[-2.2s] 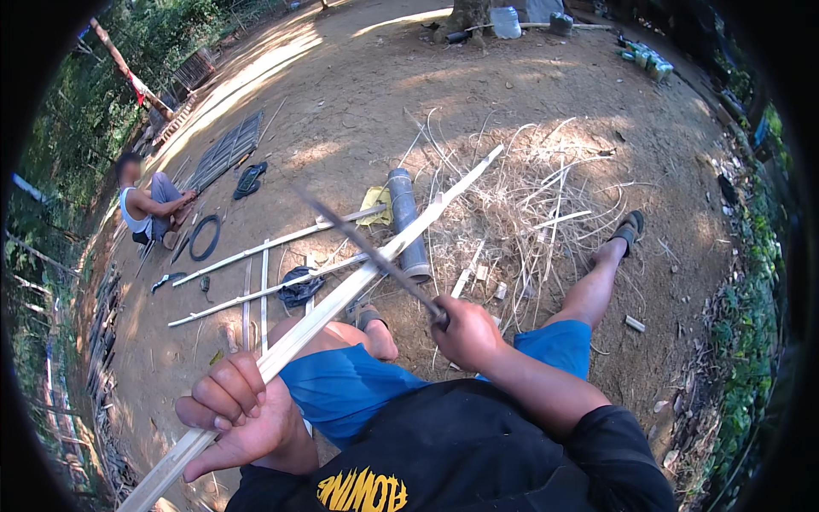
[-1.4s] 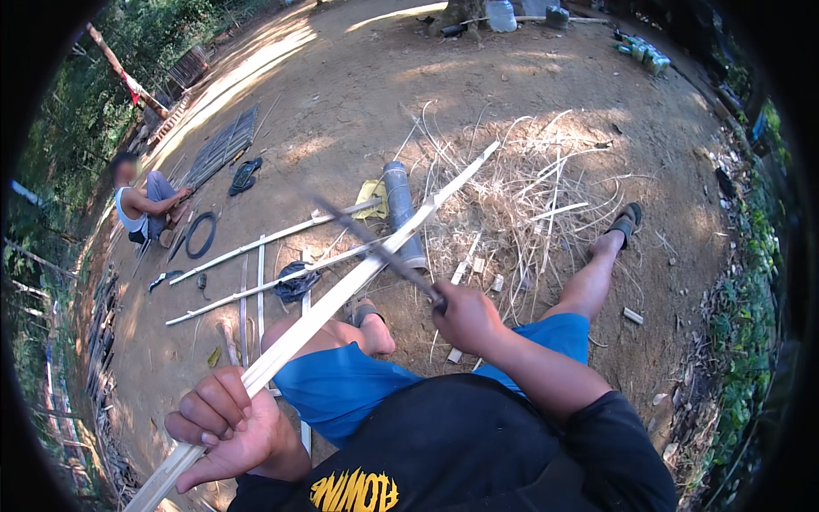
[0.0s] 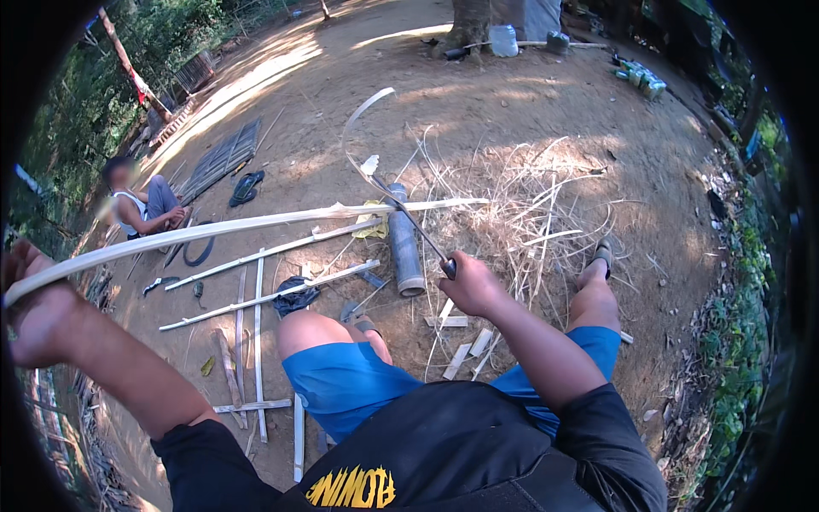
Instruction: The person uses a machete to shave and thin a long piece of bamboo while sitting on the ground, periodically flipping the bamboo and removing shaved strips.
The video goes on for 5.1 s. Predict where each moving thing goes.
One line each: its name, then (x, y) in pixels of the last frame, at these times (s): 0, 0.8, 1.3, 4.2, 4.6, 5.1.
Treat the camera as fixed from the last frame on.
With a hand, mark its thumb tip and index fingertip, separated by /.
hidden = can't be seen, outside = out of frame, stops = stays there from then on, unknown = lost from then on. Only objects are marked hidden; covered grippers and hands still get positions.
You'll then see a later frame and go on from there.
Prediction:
long bamboo slat: (237, 224) (317, 228) (329, 214) hidden hidden (272, 180)
machete: (417, 227) (420, 231) (440, 219) (487, 209) (491, 217) (487, 255)
right hand: (445, 281)/(455, 265) (438, 270)/(442, 264) (460, 266)/(460, 261) (485, 237)/(485, 238) (490, 238)/(494, 241) (491, 269)/(494, 273)

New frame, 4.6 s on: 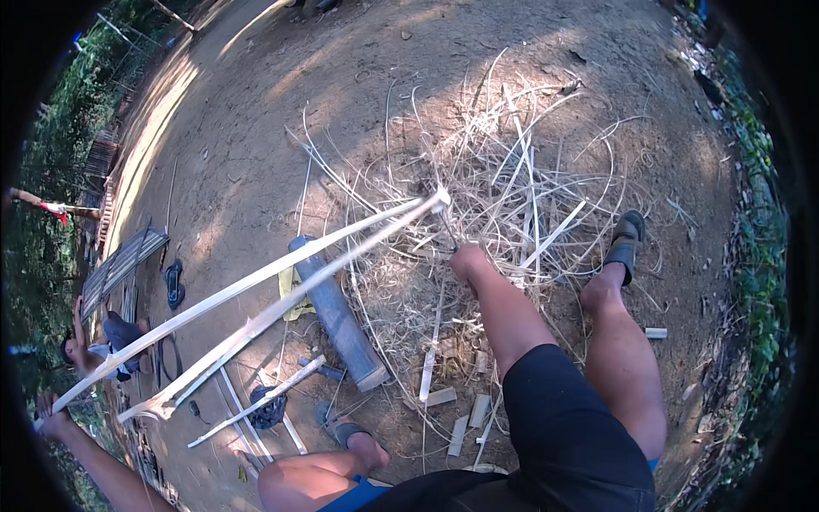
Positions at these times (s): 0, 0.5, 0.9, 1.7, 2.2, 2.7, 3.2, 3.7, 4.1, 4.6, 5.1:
long bamboo slat: hidden (160, 361) (126, 497) hidden hidden hidden hidden hidden outside outside outside
machete: (447, 227) (458, 301) (503, 319) (460, 351) (409, 383) outside outside outside outside (315, 433) (405, 349)
right hand: (455, 261)/(462, 259) (468, 321)/(474, 322) (486, 349)/(491, 353) (462, 384)/(467, 386) (422, 431)/(436, 423) outside outside outside outside (397, 487)/(392, 466) (423, 404)/(427, 389)

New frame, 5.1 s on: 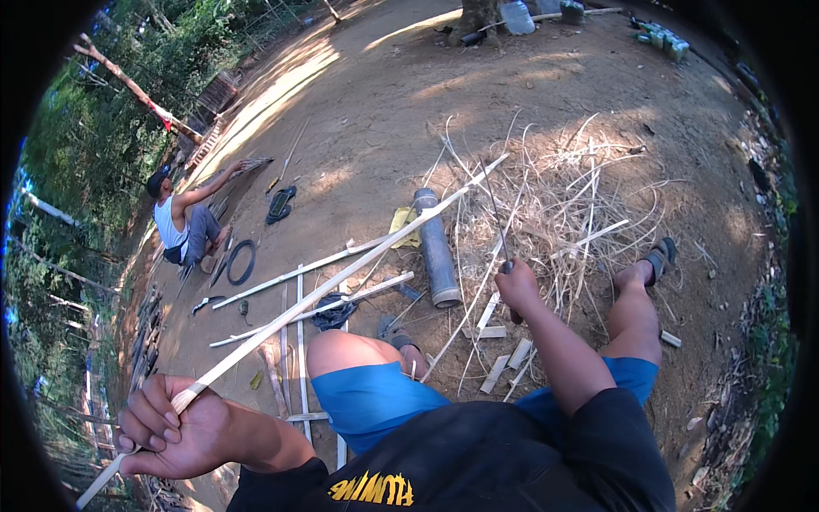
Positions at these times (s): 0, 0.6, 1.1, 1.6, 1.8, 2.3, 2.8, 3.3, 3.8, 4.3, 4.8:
long bamboo slat: (284, 317) (238, 339) (246, 351) (259, 341) (264, 335) (272, 315) (280, 293) (279, 273) (281, 274) (294, 247) (308, 238)
machete: (499, 230) (222, 325) (272, 306) (382, 256) (303, 295) (430, 225) (387, 225) (437, 199) (381, 241) (381, 221) (370, 217)
left hand: (123, 473)/(133, 443) (121, 453)/(126, 420) (132, 469)/(146, 442) (132, 473)/(148, 443) (131, 473)/(146, 441) (124, 456)/(140, 424) (107, 437)/(126, 412) (205, 370)/(190, 295) (118, 356)/(152, 322) (98, 319)/(132, 288) (88, 302)/(118, 283)
right hand: (498, 276)/(502, 271) (348, 380)/(348, 359) (384, 379)/(384, 356) (435, 339)/(437, 324) (414, 355)/(414, 335) (459, 300)/(459, 283) (455, 289)/(453, 271) (471, 253)/(471, 244) (434, 314)/(438, 301) (436, 283)/(436, 269) (435, 266)/(432, 257)

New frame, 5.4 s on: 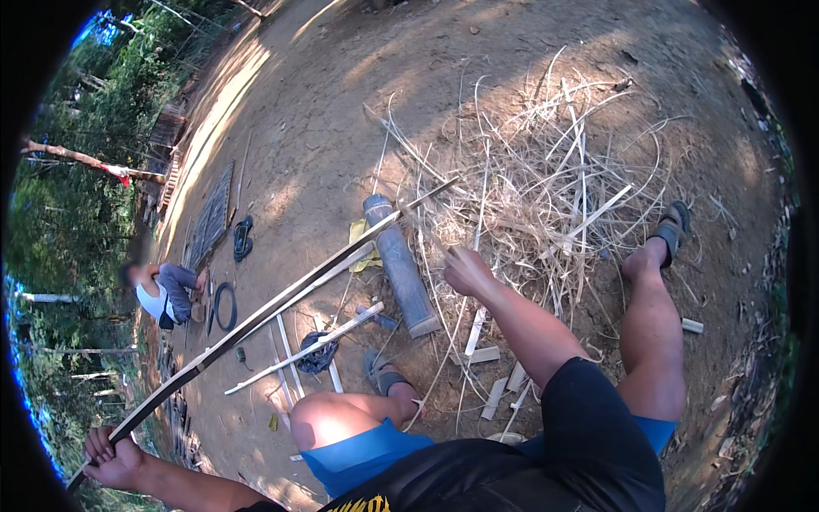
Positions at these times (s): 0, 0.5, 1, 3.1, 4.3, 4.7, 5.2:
long bamboo slat: (250, 323) (267, 312) (276, 305) (283, 287) outside outside outside
machete: (425, 232) (336, 247) (366, 228) (476, 200) (335, 376) outside (277, 496)
right hand: (441, 275)/(441, 265) (406, 290)/(403, 275) (423, 272)/(423, 263) (483, 233)/(489, 236) (398, 457)/(403, 441) outside outside

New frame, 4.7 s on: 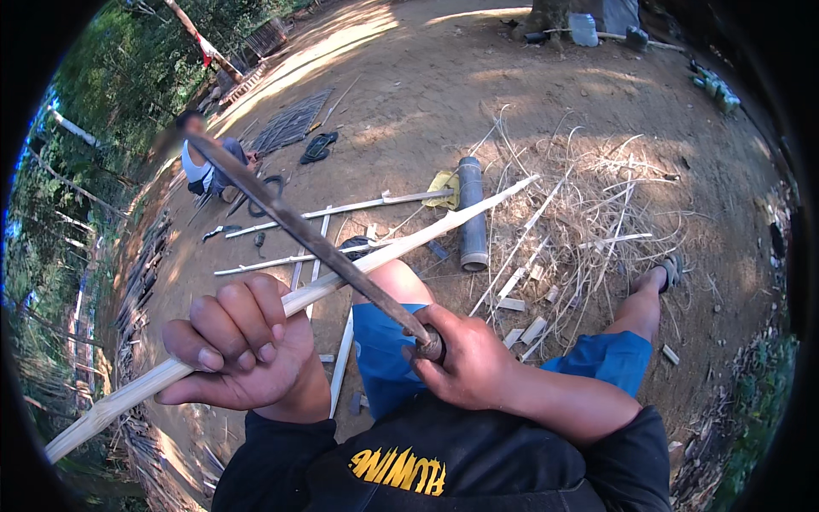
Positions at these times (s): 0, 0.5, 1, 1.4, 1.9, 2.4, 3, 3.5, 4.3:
long bamboo slat: (307, 294) (316, 325) (338, 317) (348, 310) (357, 309) (371, 295) (370, 277) (378, 248) (369, 232)
machete: (317, 246) (390, 248) (374, 259) (379, 262) (360, 283) (471, 236) (409, 254) (496, 234) (505, 207)
left hand: (164, 405)/(216, 364) (192, 430)/(244, 390) (196, 443)/(248, 398) (197, 446)/(254, 404) (197, 445)/(248, 401) (197, 428)/(244, 391) (187, 414)/(223, 384) (163, 365)/(198, 341) (104, 299)/(142, 275)
right hand: (414, 355)/(420, 329) (438, 357)/(445, 344) (449, 376)/(454, 354) (463, 374)/(464, 352) (471, 348)/(472, 329) (506, 307)/(509, 297) (487, 309)/(489, 295) (511, 273)/(511, 267) (518, 241)/(518, 238)

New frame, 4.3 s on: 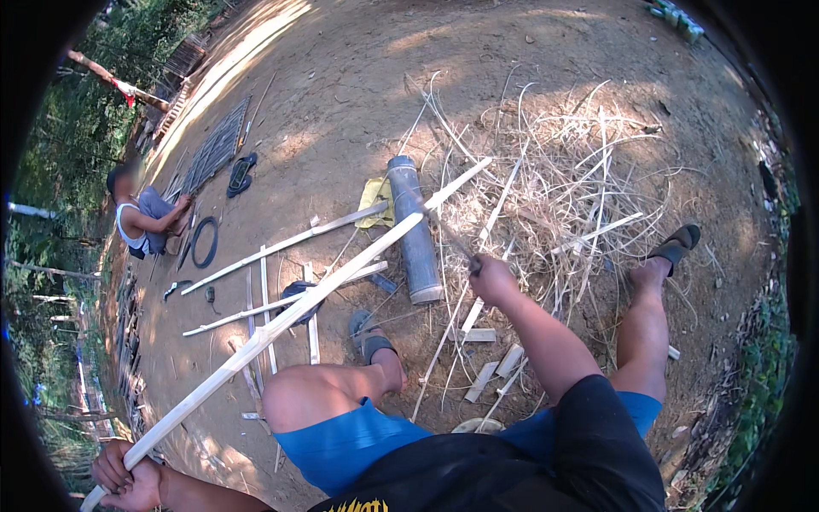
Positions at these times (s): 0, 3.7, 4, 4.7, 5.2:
long bamboo slat: (284, 321) hidden hidden (157, 322) (155, 386)
machete: (448, 232) (485, 181) (497, 179) (532, 242) (531, 291)
right hand: (470, 277)/(472, 268) (508, 214)/(509, 212) (522, 215)/(527, 216) (517, 266)/(519, 270) (523, 330)/(526, 333)

